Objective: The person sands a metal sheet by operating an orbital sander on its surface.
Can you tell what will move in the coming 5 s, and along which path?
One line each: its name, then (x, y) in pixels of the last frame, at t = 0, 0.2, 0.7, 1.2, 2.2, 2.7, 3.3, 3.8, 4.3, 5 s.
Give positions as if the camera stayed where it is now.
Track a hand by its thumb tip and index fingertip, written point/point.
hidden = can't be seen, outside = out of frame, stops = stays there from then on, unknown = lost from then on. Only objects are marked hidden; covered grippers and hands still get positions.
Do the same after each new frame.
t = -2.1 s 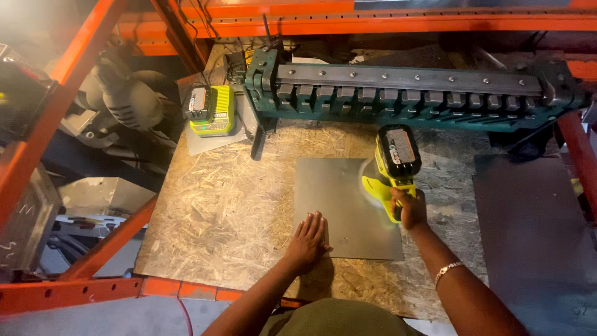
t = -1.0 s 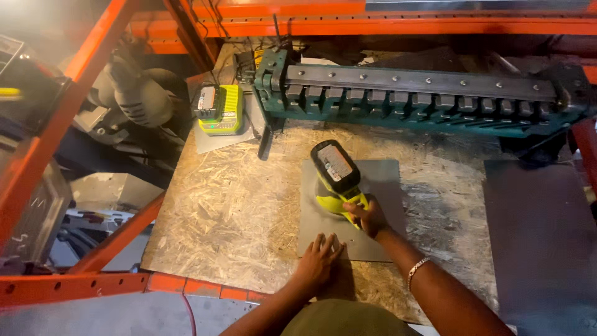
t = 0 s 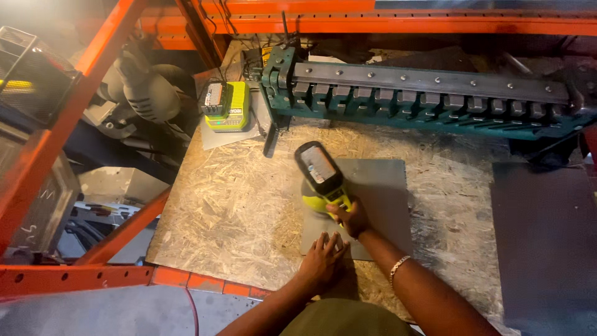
yellow-green cordless orbital sander: (323, 182) (346, 179) (395, 185) (422, 199) (334, 186) (321, 191) (367, 192) (415, 207) (405, 237) (381, 195)
left hand: (341, 264)/(348, 243) (345, 268)/(348, 243) (349, 269)/(348, 243) (352, 275)/(349, 244) (350, 278)/(350, 248) (350, 274)/(350, 246) (351, 275)/(350, 246) (344, 267)/(346, 243) (343, 266)/(338, 234) (329, 264)/(336, 238)
right hand: (329, 207)/(336, 215) (350, 202)/(352, 204) (400, 207)/(402, 218) (426, 222)/(427, 235) (339, 211)/(347, 220) (329, 216)/(334, 222) (375, 220)/(375, 222) (420, 233)/(421, 251) (413, 273)/(414, 287) (384, 217)/(390, 234)

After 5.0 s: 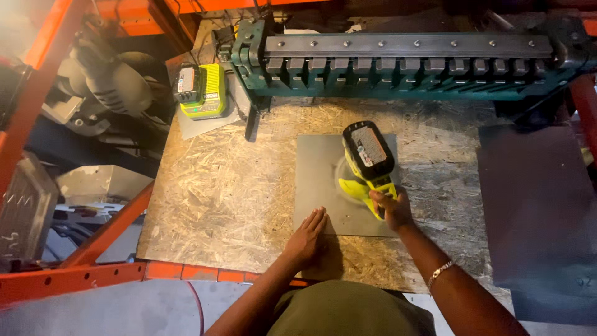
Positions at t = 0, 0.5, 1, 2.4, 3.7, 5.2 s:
yellow-green cordless orbital sander: (366, 168) (397, 180) (372, 191) (326, 165) (378, 179) (407, 164)
right hand: (370, 190)/(377, 207) (397, 201)/(400, 213) (377, 220)/(381, 225) (328, 190)/(336, 195) (380, 202)/(386, 216) (405, 188)/(414, 191)

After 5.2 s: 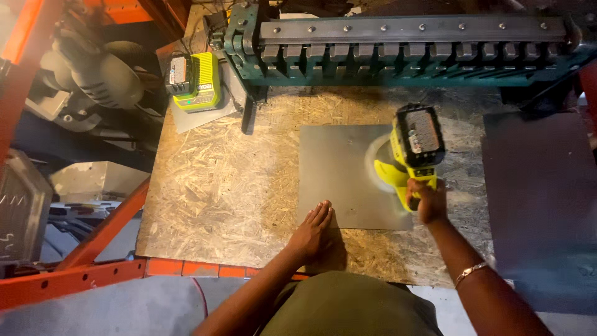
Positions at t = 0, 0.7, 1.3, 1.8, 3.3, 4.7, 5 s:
yellow-green cordless orbital sander: (410, 156) (388, 129) (322, 130) (325, 134) (346, 141) (403, 148) (414, 150)
right hand: (409, 180)/(418, 184) (383, 146)/(387, 165) (321, 150)/(329, 158) (329, 151)/(334, 162) (343, 165)/(349, 176) (398, 170)/(399, 184) (410, 172)/(409, 188)

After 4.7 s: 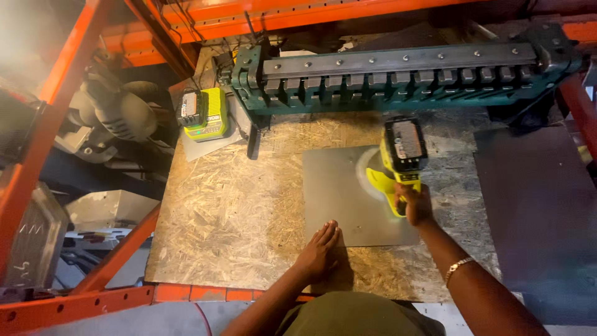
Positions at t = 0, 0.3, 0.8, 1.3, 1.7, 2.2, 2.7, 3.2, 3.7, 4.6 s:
yellow-green cordless orbital sander: (398, 165) (409, 166) (353, 172) (314, 178) (341, 177) (395, 175) (383, 185) (345, 177) (318, 188) (405, 190)
left hand: (337, 261)/(339, 229) (340, 260)/(339, 229) (338, 263)/(339, 230) (338, 261)/(338, 230) (339, 261)/(338, 229) (338, 258)/(338, 229) (337, 260)/(337, 229) (335, 260)/(331, 239) (339, 267)/(325, 239) (340, 269)/(332, 249)
right hand: (396, 186)/(398, 199) (407, 187)/(408, 202) (355, 197)/(359, 204) (321, 200)/(331, 210) (346, 203)/(351, 209) (396, 198)/(396, 211) (386, 211)/(388, 219) (347, 201)/(354, 213) (327, 216)/(336, 223) (409, 216)/(412, 236)

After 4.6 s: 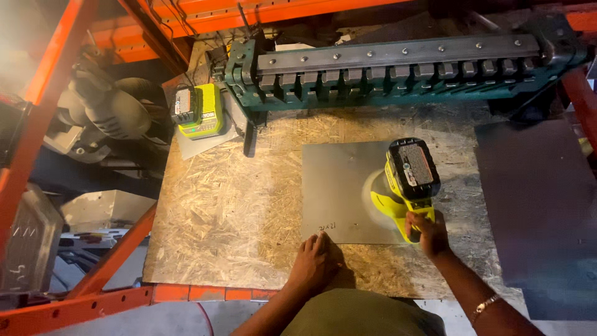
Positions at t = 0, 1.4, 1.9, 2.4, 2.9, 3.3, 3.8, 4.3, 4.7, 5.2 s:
yellow-green cordless orbital sander: (405, 188) (314, 193) (362, 202) (421, 210) (382, 213) (332, 217) (330, 221) (382, 211) (423, 199) (384, 186)
small square grey metal sheet: (354, 192) (354, 192) (354, 192) (354, 192) (354, 192) (354, 192) (354, 192) (364, 191) (366, 192) (353, 213)
left hand: (339, 267)/(332, 248) (336, 270)/(327, 247) (340, 269)/(327, 248) (333, 265)/(327, 257) (339, 271)/(329, 257) (293, 243)/(294, 229) (278, 217)/(284, 204) (346, 182)/(355, 165) (344, 192)/(341, 169) (341, 242)/(322, 217)
right hand: (409, 214)/(412, 234) (324, 221)/(331, 225) (371, 234)/(377, 240) (421, 241)/(421, 260) (390, 246)/(396, 255) (341, 248)/(353, 241) (335, 250)/(343, 244) (387, 245)/(392, 244) (422, 220)/(421, 238) (390, 213)/(400, 218)

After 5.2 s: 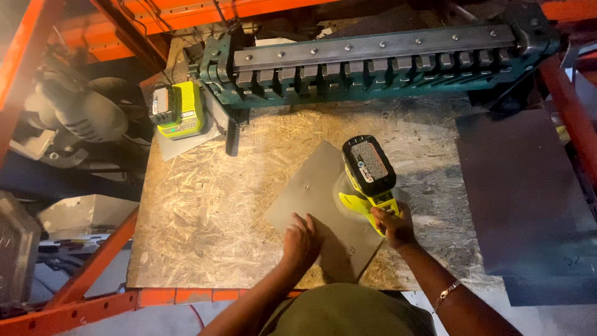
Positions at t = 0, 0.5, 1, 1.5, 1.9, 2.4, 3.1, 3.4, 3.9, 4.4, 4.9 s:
yellow-green cordless orbital sander: (367, 182) (394, 182) (380, 148) (371, 138) (369, 148) (379, 191) (371, 195) (356, 163) (350, 141) (299, 145) (283, 153)
small square grey metal sheet: (334, 211) (330, 210) (329, 187) (327, 183) (325, 185) (323, 187) (326, 189) (326, 190) (324, 189) (323, 190) (320, 193)
left hand: (325, 239)/(307, 214) (325, 241)/(314, 209) (339, 215)/(315, 198) (333, 222)/(311, 194) (325, 219)/(311, 195) (323, 219)/(308, 194) (322, 219)/(306, 194) (322, 221)/(305, 195) (321, 221)/(304, 196) (319, 225)/(311, 201) (316, 226)/(310, 201)
right hand: (373, 208)/(383, 213) (392, 211)/(399, 215) (381, 165)/(384, 183) (366, 154)/(368, 174) (364, 167)/(366, 184) (381, 218)/(381, 233) (373, 224)/(378, 237) (358, 185)/(364, 200) (347, 158)/(352, 174) (297, 164)/(308, 178) (286, 174)/(299, 188)

